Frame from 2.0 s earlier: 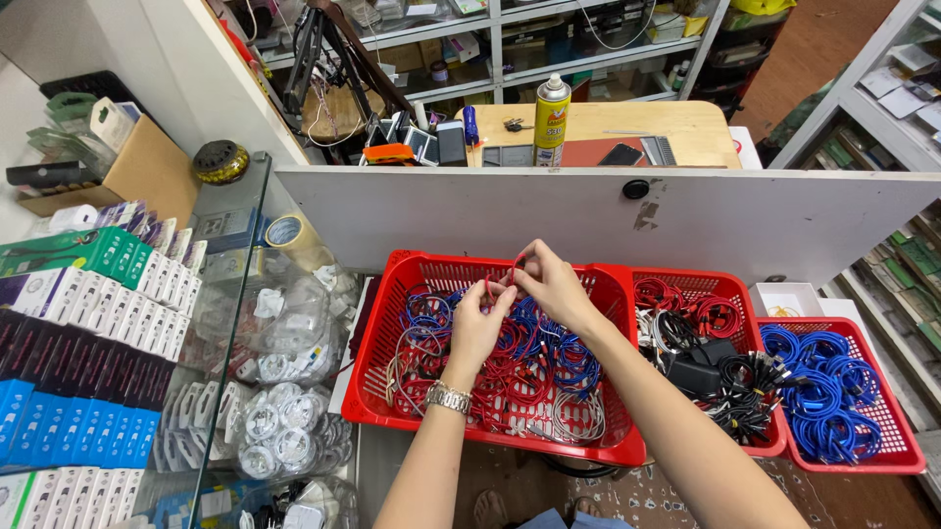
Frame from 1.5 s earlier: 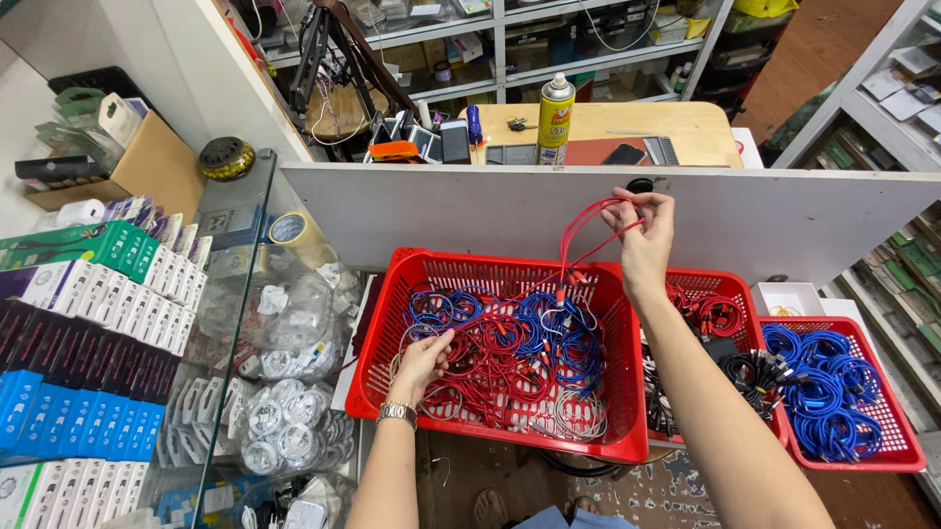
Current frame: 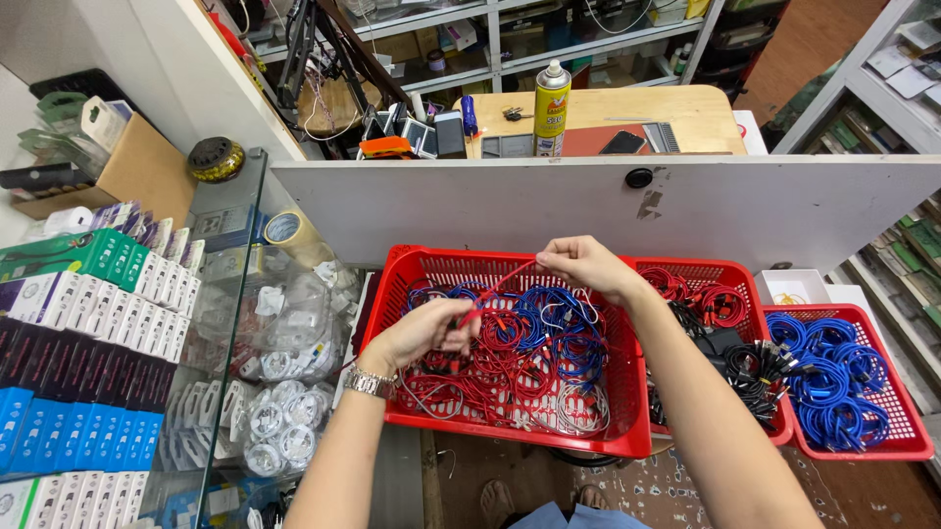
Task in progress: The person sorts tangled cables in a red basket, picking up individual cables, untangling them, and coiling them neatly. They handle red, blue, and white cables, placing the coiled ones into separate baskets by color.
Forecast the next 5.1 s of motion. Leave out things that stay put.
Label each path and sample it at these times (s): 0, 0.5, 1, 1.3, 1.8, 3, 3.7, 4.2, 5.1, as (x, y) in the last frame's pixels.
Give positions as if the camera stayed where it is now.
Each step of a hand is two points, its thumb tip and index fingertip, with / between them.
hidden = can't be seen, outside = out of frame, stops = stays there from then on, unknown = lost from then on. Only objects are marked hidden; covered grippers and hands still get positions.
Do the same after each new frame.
red braided cable: (497, 287) (492, 300) (471, 273) (430, 271) (470, 260) (439, 233) (465, 245) (464, 292) (486, 290)
left hand: (467, 301)/(470, 330) (471, 285)/(466, 296) (405, 271)/(409, 287) (396, 258)/(403, 266) (446, 243)/(468, 249) (451, 230)/(454, 237) (453, 221)/(468, 233) (460, 277)/(462, 309) (490, 263)/(496, 287)
right hand: (540, 258)/(540, 272) (519, 304)/(514, 311) (566, 290)/(560, 296) (560, 286)/(556, 244) (502, 272)/(505, 254) (473, 334)/(461, 337) (467, 315)/(462, 324) (527, 250)/(518, 251) (499, 275)/(489, 263)

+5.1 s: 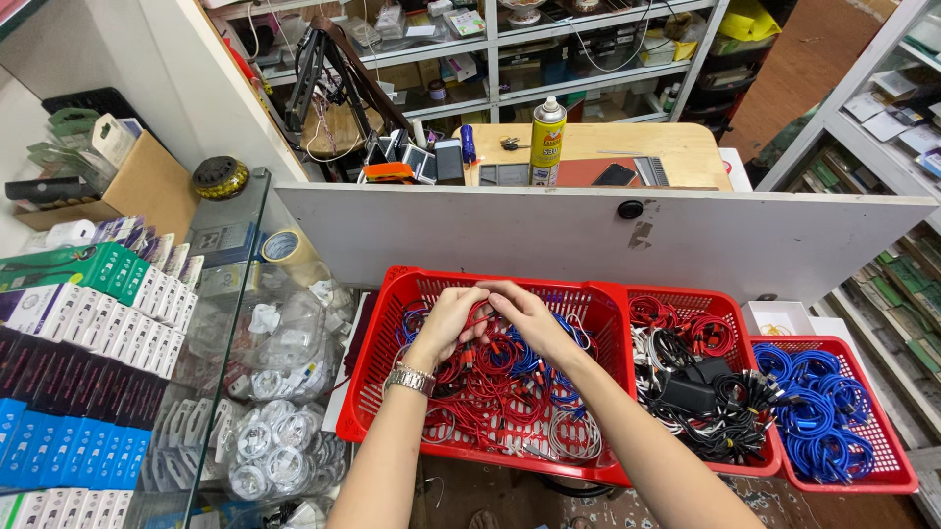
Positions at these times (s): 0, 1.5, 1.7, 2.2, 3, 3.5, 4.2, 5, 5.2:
red braided cable: (479, 313) (612, 300) (690, 306) (696, 315) stops
red braided cable: hidden hidden hidden hidden (501, 343) (471, 317) (470, 294) (514, 273) (495, 269)
left hand: (484, 287)/(489, 310) (617, 300)/(606, 295) (685, 306)/(669, 281) (701, 336)/(686, 322) (475, 318)/(479, 318) (453, 324)/(454, 312) (429, 303)/(427, 304) (469, 322)/(468, 318) (446, 275)/(444, 269)
right hand: (492, 299)/(483, 287) (627, 309)/(623, 288) (701, 311)/(694, 293) (708, 313)/(705, 299) (529, 340)/(525, 332) (483, 324)/(486, 317) (534, 290)/(548, 301) (536, 253)/(528, 262) (549, 283)/(547, 300)

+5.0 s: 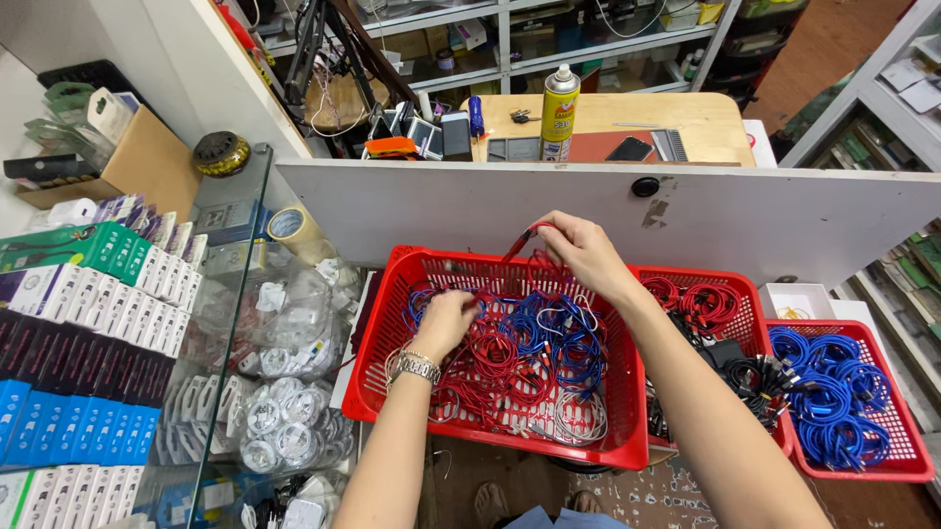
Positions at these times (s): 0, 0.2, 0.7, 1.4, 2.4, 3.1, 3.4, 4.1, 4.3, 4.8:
red braided cable: (522, 253) (501, 248) (498, 262) (501, 298) (480, 303) (482, 306) (480, 327) (441, 256) (464, 308) (412, 236)
left hand: (475, 302)/(475, 298) (451, 255)/(449, 249) (454, 250)/(466, 260) (501, 294)/(509, 302) (463, 303)/(469, 306) (467, 305)/(469, 310) (482, 317)/(487, 333) (448, 256)/(466, 265) (456, 303)/(461, 326) (426, 229)/(441, 233)
right hand: (545, 233)/(536, 242) (557, 264)/(555, 280) (552, 300)/(562, 309) (514, 280)/(502, 290) (547, 304)/(541, 264) (528, 316)/(520, 296) (552, 288)/(547, 278) (450, 370)/(440, 378) (499, 287)/(493, 295) (493, 327)/(484, 344)

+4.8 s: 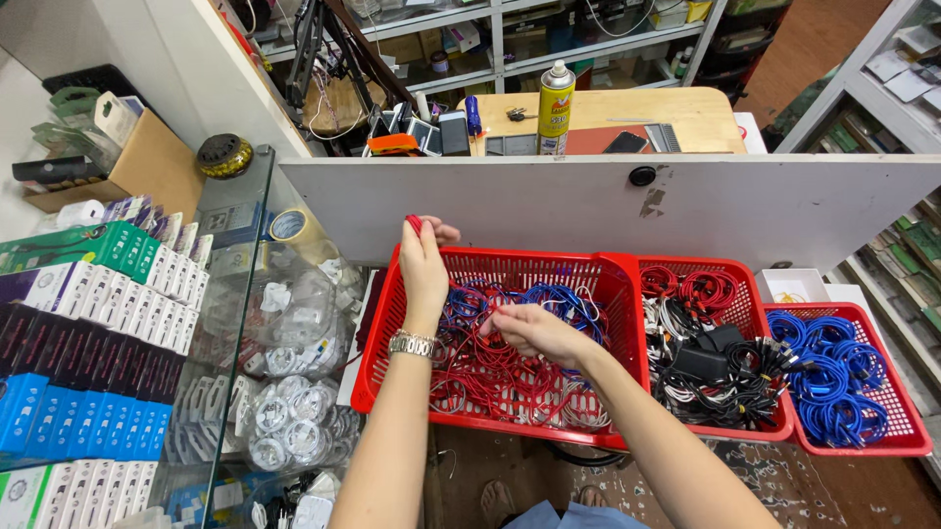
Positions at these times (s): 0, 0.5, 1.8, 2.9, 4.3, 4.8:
red braided cable: (418, 229) (486, 284) (540, 322) (579, 277) (472, 310) (420, 272)
left hand: (431, 222)/(445, 225) (467, 257)/(474, 281) (514, 370)/(498, 381) (414, 305)/(408, 321) (415, 336)/(406, 350) (426, 270)/(433, 271)
right hand: (498, 318)/(489, 335) (518, 285)/(514, 301) (563, 262)/(548, 274) (605, 226)/(594, 242) (553, 295)/(547, 301) (454, 399)/(443, 407)

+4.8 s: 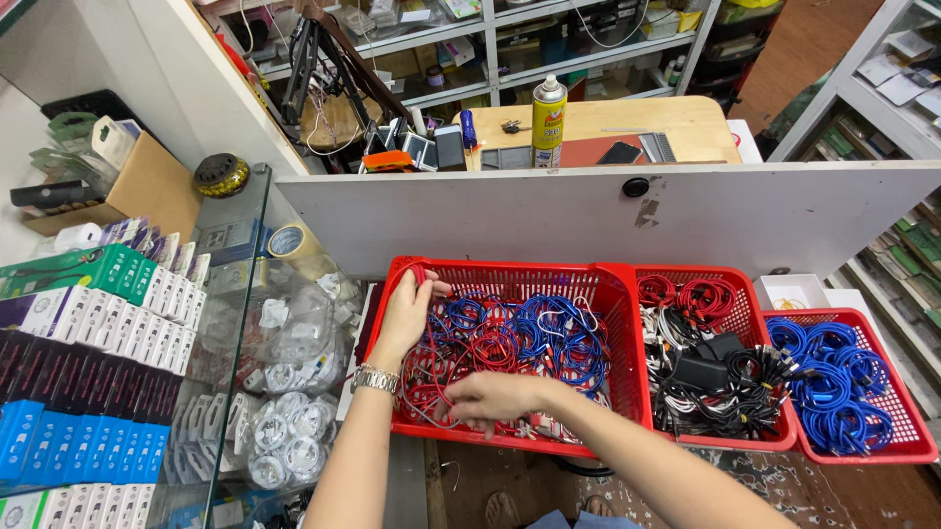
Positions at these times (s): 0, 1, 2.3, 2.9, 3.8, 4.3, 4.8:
red braided cable: (421, 279) (473, 319) (519, 310) (663, 269) (657, 283) stops
red braided cable: hidden hidden hidden hidden hidden (486, 346) (477, 299)
left hand: (426, 277)/(434, 277) (467, 299)/(477, 323) (505, 313)/(508, 303) (650, 294)/(651, 265) (556, 309)/(552, 301) (470, 348)/(459, 335) (467, 291)/(470, 282)
right hand: (457, 407)/(446, 414) (476, 318)/(483, 313) (524, 316)/(523, 294) (673, 267)/(671, 254) (586, 263)/(584, 258) (506, 353)/(495, 339) (483, 277)/(478, 272)

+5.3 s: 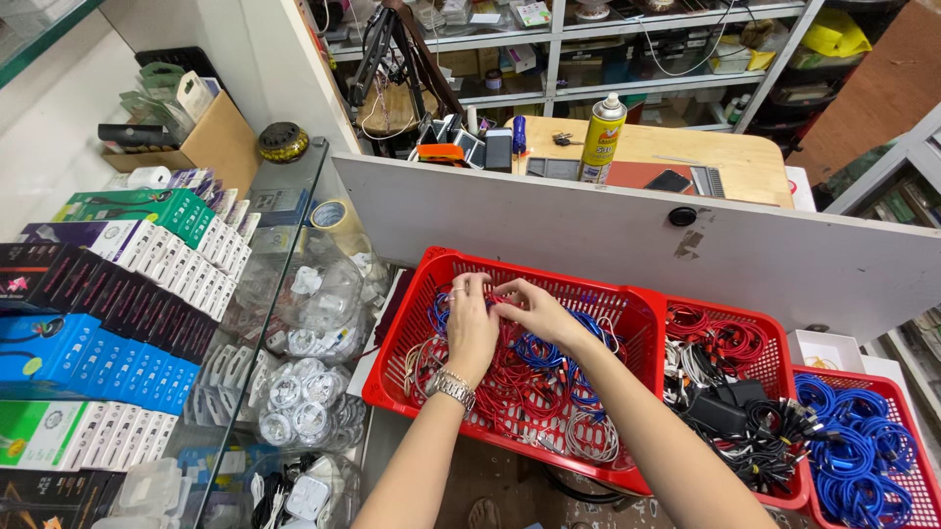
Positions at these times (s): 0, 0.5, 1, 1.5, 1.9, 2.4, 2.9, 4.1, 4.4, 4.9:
red braided cable: (496, 304) (527, 282) (531, 292) (512, 283) (480, 304) (453, 310) (393, 322) (440, 324) (475, 326) (467, 301)
left hand: (495, 304)/(484, 281) (472, 296)/(473, 293) (510, 309)/(505, 330) (469, 296)/(478, 301) (459, 296)/(464, 295) (433, 319)/(426, 299) (381, 317)/(379, 301) (429, 333)/(443, 335) (465, 339)/(475, 338) (439, 337)/(449, 338)
right hand: (499, 306)/(500, 293) (579, 273)/(571, 262) (562, 265)/(551, 273) (533, 266)/(518, 273) (505, 294)/(496, 302) (488, 296)/(481, 304) (517, 333)/(514, 309) (475, 316)/(466, 308) (462, 321)/(457, 327) (508, 259)/(510, 256)

